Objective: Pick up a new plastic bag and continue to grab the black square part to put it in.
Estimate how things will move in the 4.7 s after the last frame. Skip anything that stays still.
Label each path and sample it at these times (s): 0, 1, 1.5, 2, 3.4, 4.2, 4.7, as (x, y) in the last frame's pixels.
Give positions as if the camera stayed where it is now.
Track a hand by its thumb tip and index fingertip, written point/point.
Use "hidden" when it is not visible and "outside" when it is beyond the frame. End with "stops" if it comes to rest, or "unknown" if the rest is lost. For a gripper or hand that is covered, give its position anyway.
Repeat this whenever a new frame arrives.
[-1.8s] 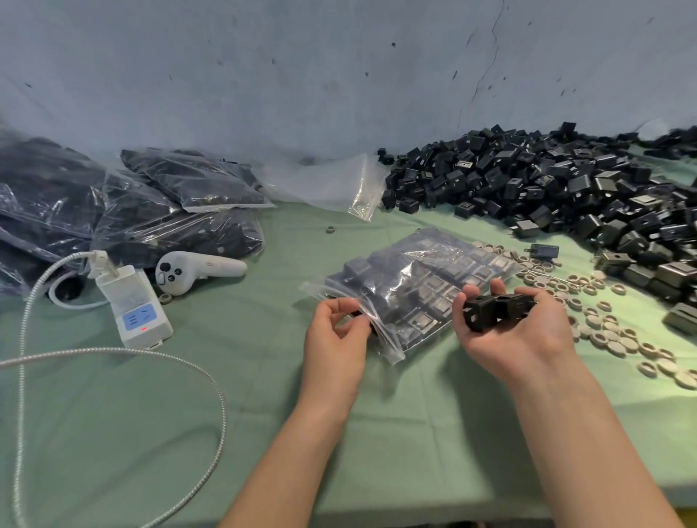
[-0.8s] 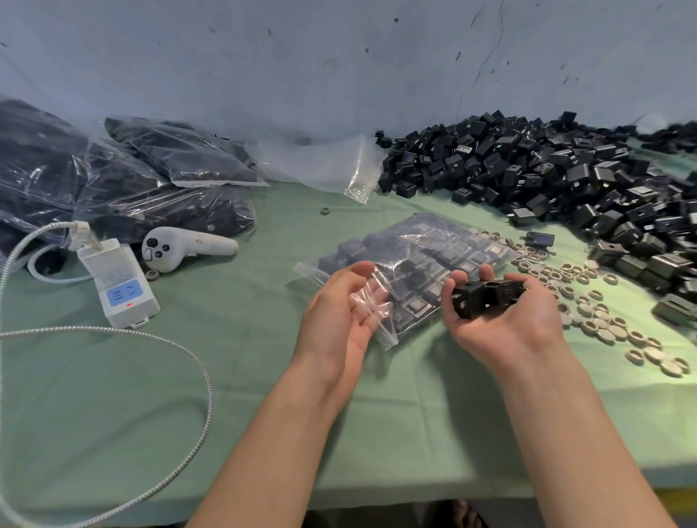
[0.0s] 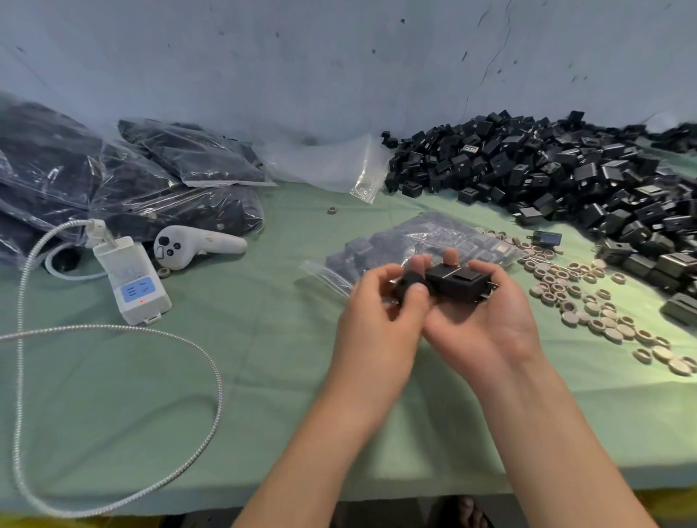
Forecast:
clear zip bag of black parts: (412, 253) (416, 265) (416, 266) (416, 264) (416, 260) stops
handful of black square parts: (457, 283) (454, 288) (452, 289) (444, 289) (440, 277) stops
black square part: (407, 286) (366, 300) hidden hidden hidden hidden hidden
left hand: (419, 283)/(414, 271) (350, 300)/(358, 290) (380, 270)/(388, 290) (370, 279)/(382, 279) (373, 278)/(387, 277) stops
right hand: (458, 255)/(450, 251) (442, 282)/(424, 263) (440, 282)/(423, 261) (431, 285)/(416, 259) (425, 284)/(415, 253) (419, 288)/(409, 255) (424, 286)/(417, 251)

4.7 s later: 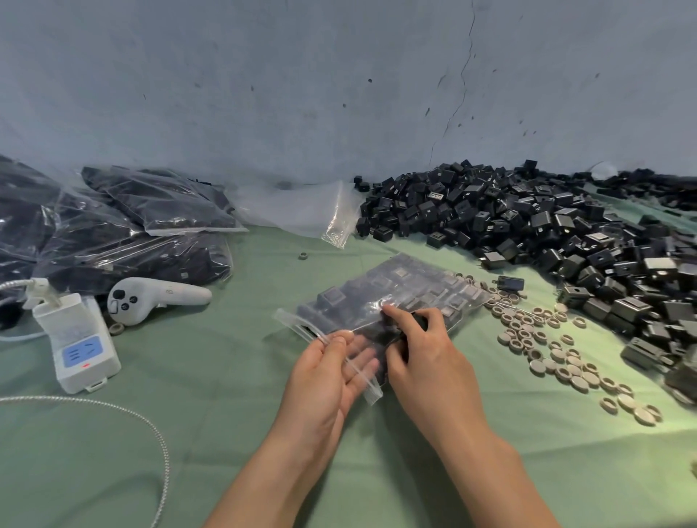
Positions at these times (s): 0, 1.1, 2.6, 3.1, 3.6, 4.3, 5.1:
handful of black square parts: (407, 332) (424, 335) (428, 347) (422, 347) (412, 348) (406, 351) (377, 322)
left hand: (343, 336)/(356, 333) (365, 327)/(371, 335) (359, 351)/(338, 331) (338, 337)/(351, 342) (360, 336)/(377, 342) (343, 328)/(353, 333) (317, 318)/(320, 314)
right hand: (392, 340)/(384, 303) (413, 330)/(408, 295) (408, 337)/(398, 323) (400, 338)/(385, 336) (385, 336)/(372, 326) (381, 341)/(367, 330) (375, 321)/(375, 279)

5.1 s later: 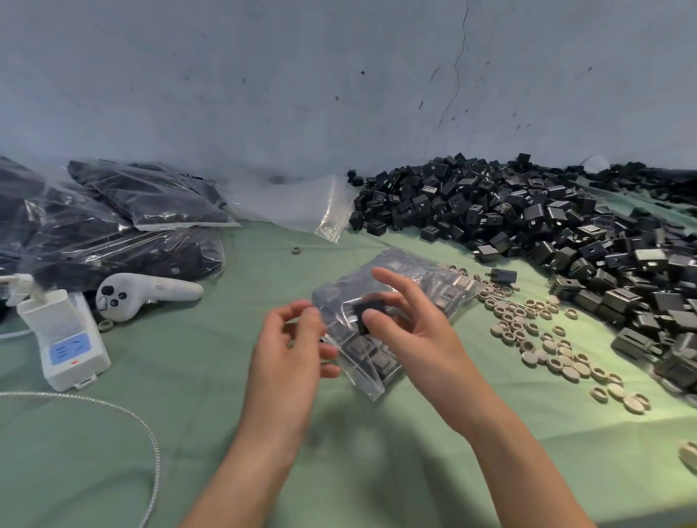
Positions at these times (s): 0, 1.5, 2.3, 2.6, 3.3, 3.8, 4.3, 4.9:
clear zip bag of black parts: (381, 309) (375, 311) (372, 315) (379, 312) (366, 305) stops
left hand: (309, 312)/(312, 307) (324, 341)/(331, 308) (279, 315)/(276, 304) (331, 285)/(319, 255) (591, 305)/(613, 252) (579, 282)/(582, 270) (570, 281)/(557, 274) (583, 268)/(560, 260)
right hand: (367, 314)/(367, 272) (402, 323)/(390, 310) (402, 310)/(403, 299) (385, 319)/(409, 298) (630, 319)/(630, 302) unknown

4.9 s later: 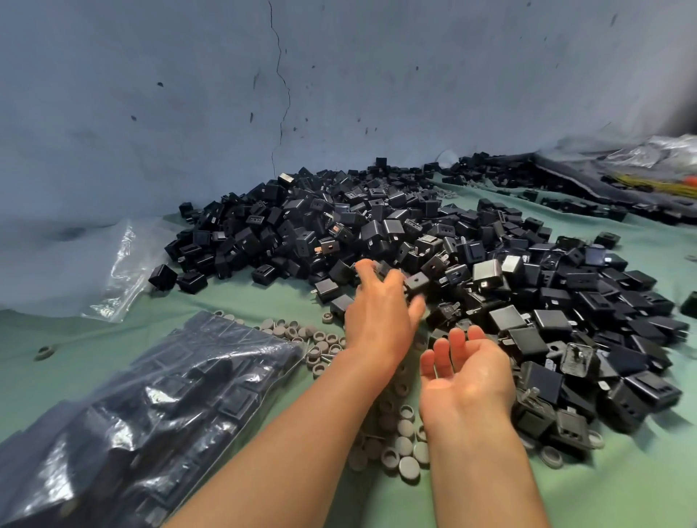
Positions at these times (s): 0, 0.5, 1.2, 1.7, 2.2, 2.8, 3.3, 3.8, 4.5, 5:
clear zip bag of black parts: (131, 425) (131, 425) (131, 425) (131, 425) (131, 425) (134, 440) (136, 437) (136, 438) (115, 445) (97, 453)
handful of black square parts: hidden (323, 300) (269, 433) outside outside outside outside outside outside (151, 495)
black square part: hidden (317, 243) (67, 360) outside outside outside hidden hidden hidden hidden
left hand: (422, 291)/(400, 285) (323, 242)/(344, 260) (75, 362)/(130, 373) outside outside outside outside outside outside outside
right hand: (459, 345)/(462, 321) (400, 321)/(385, 302) (306, 385)/(262, 379) (212, 474)/(162, 460) (218, 503)/(156, 512) (209, 516)/(149, 520) (207, 511)/(163, 510) (184, 505)/(130, 516) (137, 462)/(99, 480) (152, 442)/(131, 456)

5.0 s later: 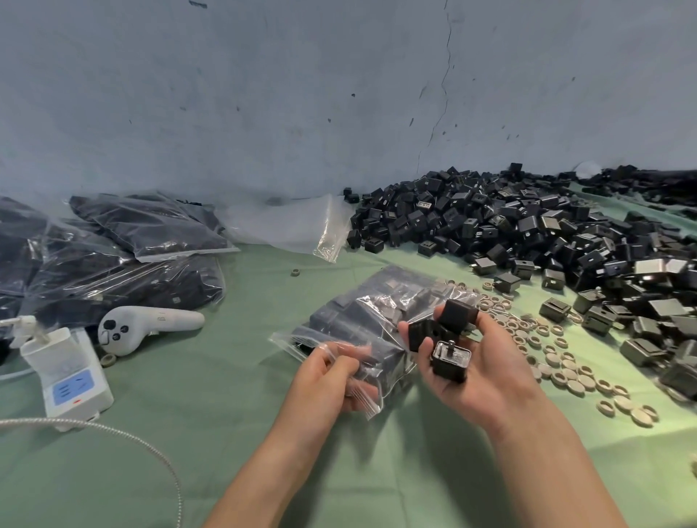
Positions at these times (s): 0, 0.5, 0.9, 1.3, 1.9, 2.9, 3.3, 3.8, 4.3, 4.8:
clear zip bag of black parts: (368, 327) (368, 327) (370, 326) (370, 329) (376, 329) (378, 337) (378, 337) (376, 328) (375, 332) (376, 335)
handful of black square parts: (444, 337) (444, 330) (455, 348) (457, 366) (465, 371) (475, 372) (423, 375) (396, 409) (414, 399) (410, 402)
black square part: hidden hidden hidden hidden hidden (288, 396) (324, 381) (347, 391) hidden hidden
left hand: (353, 362)/(365, 357) (359, 356)/(359, 350) (358, 350)/(362, 350) (360, 358)/(373, 354) (368, 355)/(378, 354) (277, 368)/(302, 375) (329, 388)/(327, 363) (339, 359)/(342, 399) (351, 359)/(358, 384) (374, 371)/(383, 361)
right hand: (444, 311)/(434, 316) (446, 301)/(434, 303) (459, 319)/(444, 320) (461, 334)/(449, 336) (473, 340)/(459, 340) (483, 341)/(465, 342) (409, 341)/(416, 341) (360, 402)/(377, 383) (378, 400)/(377, 396) (374, 406)/(376, 402)

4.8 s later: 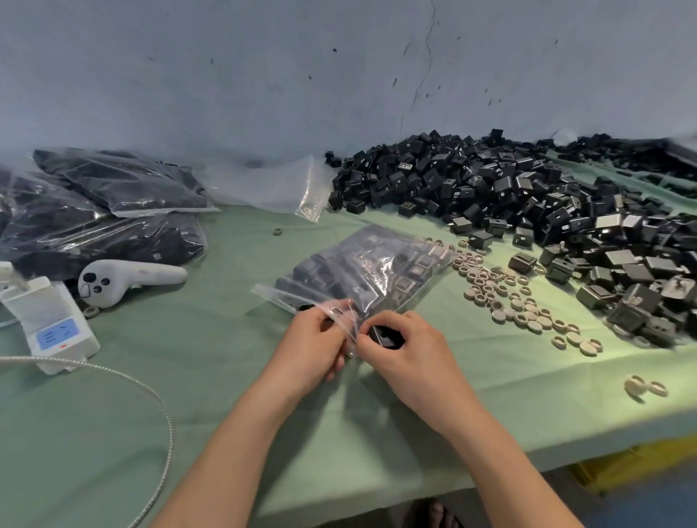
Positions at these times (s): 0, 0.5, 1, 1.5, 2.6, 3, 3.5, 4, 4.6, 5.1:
handful of black square parts: (386, 336) (386, 335) (395, 323) (395, 333) (370, 327) (372, 327) (372, 328) (374, 324) (345, 310) (309, 327)
black square part: hidden hidden hidden (379, 310) (315, 324) (323, 323) hidden hidden hidden hidden
left hand: (354, 314)/(362, 304) (345, 296)/(352, 302) (325, 297)/(331, 301) (393, 330)/(391, 284) (317, 331)/(318, 306) (327, 322)/(345, 303) (339, 325)/(335, 312) (337, 318)/(353, 305) (333, 306)/(336, 304) (310, 331)/(301, 320)
right hand: (353, 340)/(355, 337) (354, 343)/(353, 338) (365, 311)/(365, 322) (375, 266)/(357, 313) (336, 326)/(354, 321) (343, 319)/(352, 322) (341, 325)/(345, 327) (341, 322)/(344, 327) (325, 325)/(327, 282) (331, 340)/(350, 325)

